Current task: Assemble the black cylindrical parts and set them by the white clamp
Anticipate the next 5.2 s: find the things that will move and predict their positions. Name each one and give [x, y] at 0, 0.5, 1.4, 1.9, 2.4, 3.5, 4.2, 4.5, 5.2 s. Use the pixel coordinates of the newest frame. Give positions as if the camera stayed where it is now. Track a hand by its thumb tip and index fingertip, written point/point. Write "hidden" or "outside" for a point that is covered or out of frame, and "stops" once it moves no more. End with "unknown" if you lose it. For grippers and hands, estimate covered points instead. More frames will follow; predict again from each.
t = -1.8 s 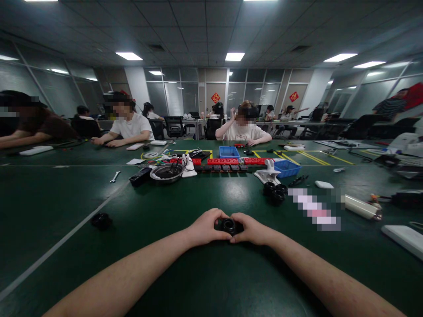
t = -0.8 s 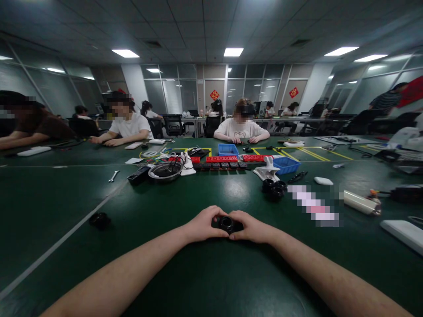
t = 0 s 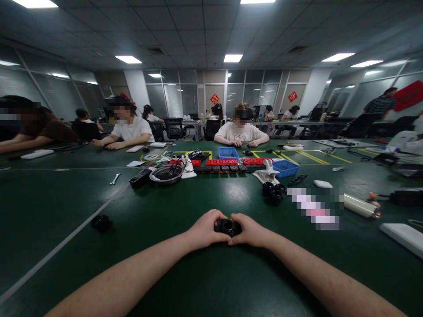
right hand: [229, 246]/[233, 230] [229, 248]/[225, 227] [232, 246]/[232, 231] [223, 239]/[229, 225] [229, 245]/[227, 232] [226, 243]/[223, 222] [232, 238]/[225, 226] [231, 238]/[226, 228] [225, 245]/[225, 223]

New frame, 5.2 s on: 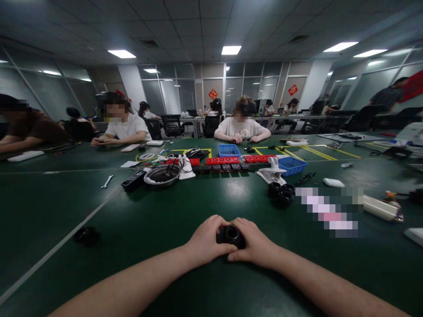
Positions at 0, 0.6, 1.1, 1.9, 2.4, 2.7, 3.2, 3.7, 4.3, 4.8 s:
black threaded cylindrical body: [231, 235] [232, 237] [232, 237] [232, 237] [232, 238] [232, 238] [231, 234] [230, 235] [227, 235] [220, 225]
black cylindrical ring: [231, 234] [232, 236] [232, 236] [232, 236] [231, 237] [232, 237] [231, 232] [230, 232] [243, 211] [243, 219]
left hand: [234, 249]/[229, 231] [233, 253]/[232, 231] [235, 253]/[231, 233] [232, 251]/[232, 232] [232, 253]/[233, 232] [233, 253]/[233, 232] [234, 245]/[226, 231] [234, 258]/[228, 225] [234, 251]/[229, 231] [227, 236]/[221, 218]
right hand: [229, 260]/[229, 232] [238, 253]/[233, 242] [238, 255]/[237, 239] [236, 258]/[231, 239] [239, 256]/[232, 241] [239, 255]/[234, 241] [230, 246]/[238, 237] [236, 241]/[237, 219] [243, 219]/[242, 203] [242, 223]/[243, 204]

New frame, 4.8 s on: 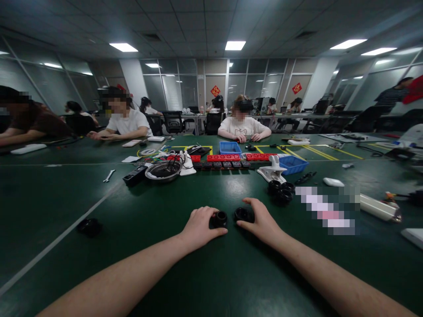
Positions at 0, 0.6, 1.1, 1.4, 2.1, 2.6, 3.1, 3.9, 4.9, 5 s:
black threaded cylindrical body: [219, 220] [228, 244] [308, 266] [320, 228] [300, 200] [297, 202] [297, 202] [297, 202] hidden hidden
black cylindrical ring: [242, 216] [241, 218] [241, 218] [241, 218] [241, 218] [241, 218] [242, 230] [327, 189] [300, 197] hidden
left hand: [227, 231]/[221, 214] [232, 266]/[222, 240] [236, 280]/[230, 250] [236, 277]/[229, 250] [236, 275]/[229, 250] [232, 248]/[226, 248] [230, 247]/[223, 249] [233, 248]/[225, 248] stops
right hand: [241, 219]/[243, 201] [227, 256]/[229, 238] [300, 273]/[296, 255] [309, 231]/[315, 222] [294, 203]/[302, 202] [246, 226]/[252, 210] [236, 239]/[235, 222] [316, 185]/[321, 179] [304, 194]/[308, 184] [307, 190]/[307, 189]

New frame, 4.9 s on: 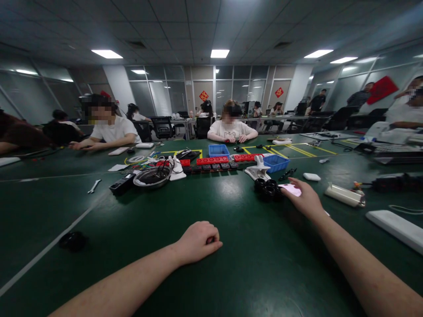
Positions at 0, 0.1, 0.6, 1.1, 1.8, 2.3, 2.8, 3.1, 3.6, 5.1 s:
black cylindrical part with ring: [72, 240] [72, 240] [72, 240] [72, 240] [182, 212] [218, 217] [218, 217] [219, 217] [220, 218] [222, 219]
left hand: [223, 245]/[216, 246] [223, 245]/[215, 245] [194, 246]/[194, 231] [66, 242]/[52, 231] [189, 220]/[183, 214] [221, 229]/[218, 205] [221, 225]/[223, 212] [223, 226]/[224, 214] [225, 223]/[221, 213] [225, 229]/[225, 212]
right hand: [284, 189]/[287, 180] [285, 185]/[285, 184] [236, 226]/[242, 234] [236, 230]/[244, 238] [236, 226]/[245, 235] [238, 219]/[236, 216] [224, 228]/[219, 221] [223, 230]/[223, 224] [220, 225]/[226, 218] [225, 233]/[220, 221]

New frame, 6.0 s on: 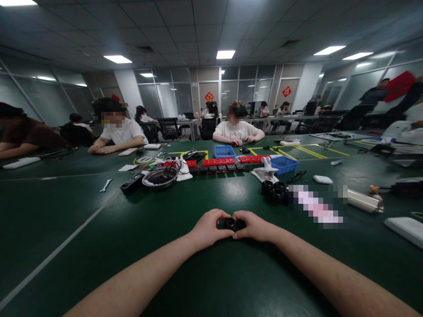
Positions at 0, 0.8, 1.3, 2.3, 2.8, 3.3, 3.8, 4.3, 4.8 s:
right hand: [234, 238]/[237, 229] [233, 241]/[229, 232] [232, 239]/[231, 233] [229, 240]/[223, 221] [233, 238]/[228, 229] [229, 235]/[234, 227] [230, 242]/[226, 227] [233, 240]/[229, 233] [230, 237]/[235, 230]

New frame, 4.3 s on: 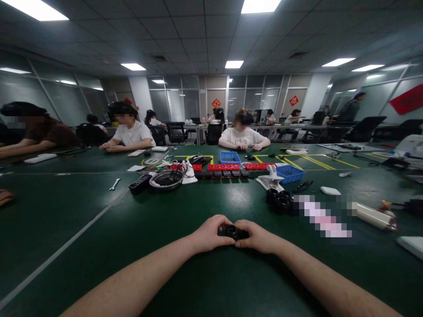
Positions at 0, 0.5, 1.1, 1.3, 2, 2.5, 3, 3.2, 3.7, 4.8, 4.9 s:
right hand: [236, 246]/[233, 238] [234, 243]/[239, 236] [235, 243]/[230, 233] [236, 242]/[232, 234] [232, 237]/[237, 232] [234, 244]/[231, 233] [235, 243]/[233, 235] [236, 244]/[233, 236] [230, 240]/[238, 233] [236, 247]/[236, 237] [235, 247]/[237, 237]

